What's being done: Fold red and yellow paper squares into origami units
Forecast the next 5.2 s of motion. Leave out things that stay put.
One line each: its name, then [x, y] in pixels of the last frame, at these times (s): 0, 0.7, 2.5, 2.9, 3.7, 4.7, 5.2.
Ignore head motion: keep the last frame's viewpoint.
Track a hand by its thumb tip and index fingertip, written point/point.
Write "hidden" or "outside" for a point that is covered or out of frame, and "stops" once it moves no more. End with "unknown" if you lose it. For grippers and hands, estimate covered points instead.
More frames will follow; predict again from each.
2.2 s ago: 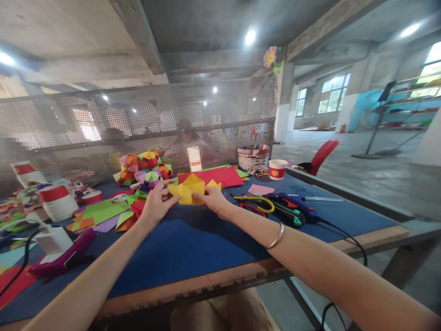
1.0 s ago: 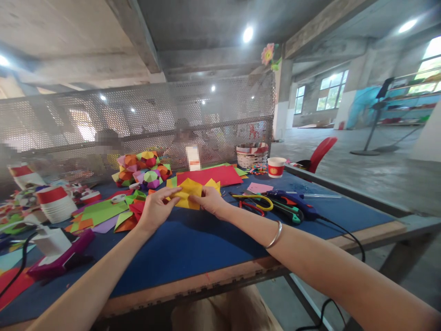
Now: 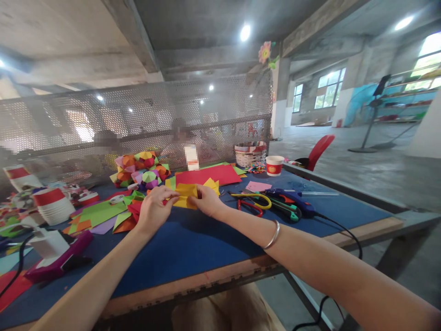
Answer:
yellow origami paper unit: [186, 196] [185, 203] [180, 193] [176, 203] [174, 201] [175, 203] [179, 200]
left hand: [177, 195]/[180, 199] [179, 200]/[184, 195] [191, 202]/[180, 214] [184, 202]/[180, 200] [179, 207]/[179, 201] [179, 208]/[181, 202] [181, 205]/[183, 202]
right hand: [190, 200]/[186, 200] [189, 207]/[191, 211] [186, 198]/[189, 205] [183, 205]/[189, 209] [178, 205]/[178, 206] [179, 202]/[179, 205] [185, 199]/[184, 200]

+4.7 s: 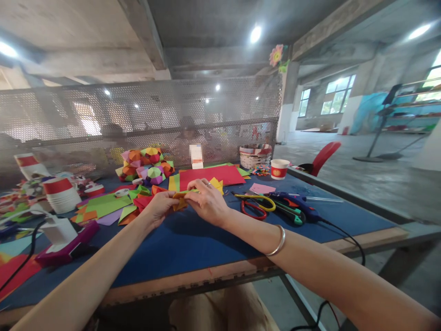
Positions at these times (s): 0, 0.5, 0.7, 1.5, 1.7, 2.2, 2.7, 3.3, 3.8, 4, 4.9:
yellow origami paper unit: [181, 200] [185, 197] [187, 194] [185, 196] [185, 196] [187, 193] [188, 194] [186, 194] [186, 196] [185, 195] [188, 192]
right hand: [184, 198]/[185, 202] [191, 197]/[189, 197] [191, 196]/[190, 189] [188, 199]/[189, 205] [189, 199]/[188, 204] [193, 196]/[191, 196] [197, 195]/[193, 194] [192, 200]/[189, 201] [191, 202]/[190, 206] [190, 202]/[189, 207] [196, 195]/[193, 198]

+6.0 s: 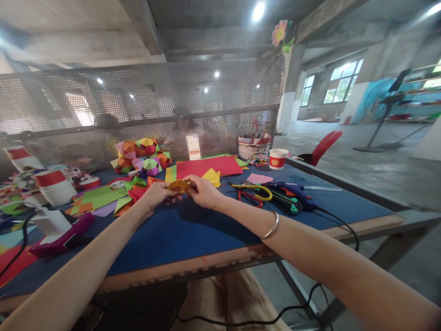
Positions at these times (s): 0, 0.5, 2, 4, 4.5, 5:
yellow origami paper unit: [179, 186] [168, 183] [164, 185] stops
yellow paper folded into a triangle: hidden [204, 180] [187, 192] [195, 219] stops
left hand: [182, 192]/[180, 196] [168, 188]/[160, 192] [181, 191]/[177, 177] unknown
right hand: [187, 189]/[179, 183] [208, 171]/[200, 169] [197, 176]/[191, 172] [198, 209]/[204, 215] stops

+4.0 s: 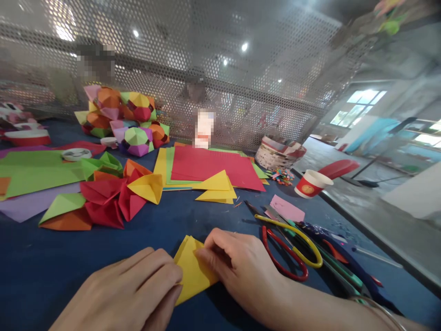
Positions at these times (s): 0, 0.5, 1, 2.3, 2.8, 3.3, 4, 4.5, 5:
yellow paper folded into a triangle: [192, 268] [193, 265] [195, 266] [198, 259] [203, 261] [205, 262] [199, 260] [190, 270] [185, 280]
right hand: [199, 250]/[207, 262] [197, 250]/[206, 254] [197, 248]/[206, 252] [203, 253]/[202, 241] [230, 260]/[216, 230] [247, 263]/[218, 233] [228, 287]/[203, 297] [228, 284]/[206, 300] [229, 284]/[204, 301]

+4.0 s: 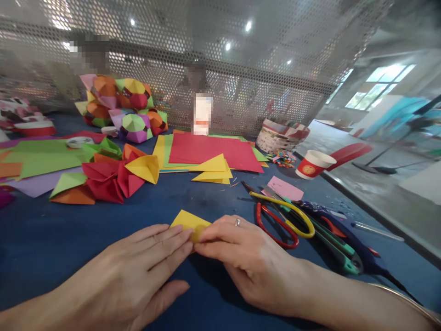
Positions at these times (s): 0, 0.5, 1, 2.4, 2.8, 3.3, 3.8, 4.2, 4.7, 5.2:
yellow paper folded into a triangle: [189, 227] [182, 236] [176, 243] [190, 219] [195, 219] [194, 213] [190, 216] [188, 212] [189, 223] [185, 214]
left hand: [178, 277]/[202, 247] [148, 292]/[170, 264] [161, 221]/[161, 215] [220, 212]/[201, 211] [217, 213]/[201, 202] [217, 212]/[201, 202] [215, 218]/[198, 214] [219, 218]/[203, 202] [223, 225]/[207, 209] [211, 210]/[209, 205]
right hand: [216, 249]/[193, 256] [217, 247]/[196, 260] [217, 246]/[194, 261] [207, 222]/[215, 220] [213, 223]/[221, 224] [213, 206]/[219, 221] [211, 212]/[216, 193] [213, 207]/[222, 216] [211, 218]/[223, 216] [237, 184]/[228, 202]

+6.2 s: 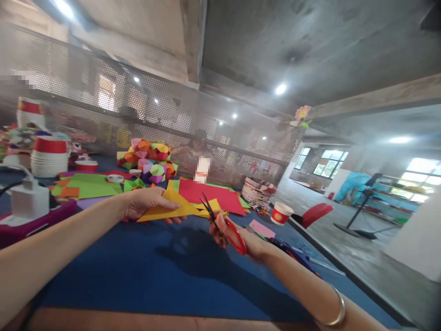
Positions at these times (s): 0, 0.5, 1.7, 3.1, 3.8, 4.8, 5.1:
red and yellow handled scissors: [222, 225] [221, 230] [220, 231] [218, 235] [218, 237] stops
left hand: [178, 202]/[185, 212] [181, 210]/[186, 215] [184, 213]/[187, 217] [184, 216]/[186, 221] [185, 217]/[186, 221] stops
right hand: [208, 221]/[212, 228] [209, 234]/[213, 233] [202, 242]/[213, 239] [201, 247]/[211, 242] [199, 249]/[217, 247] [200, 245]/[213, 244] [198, 251]/[210, 242]

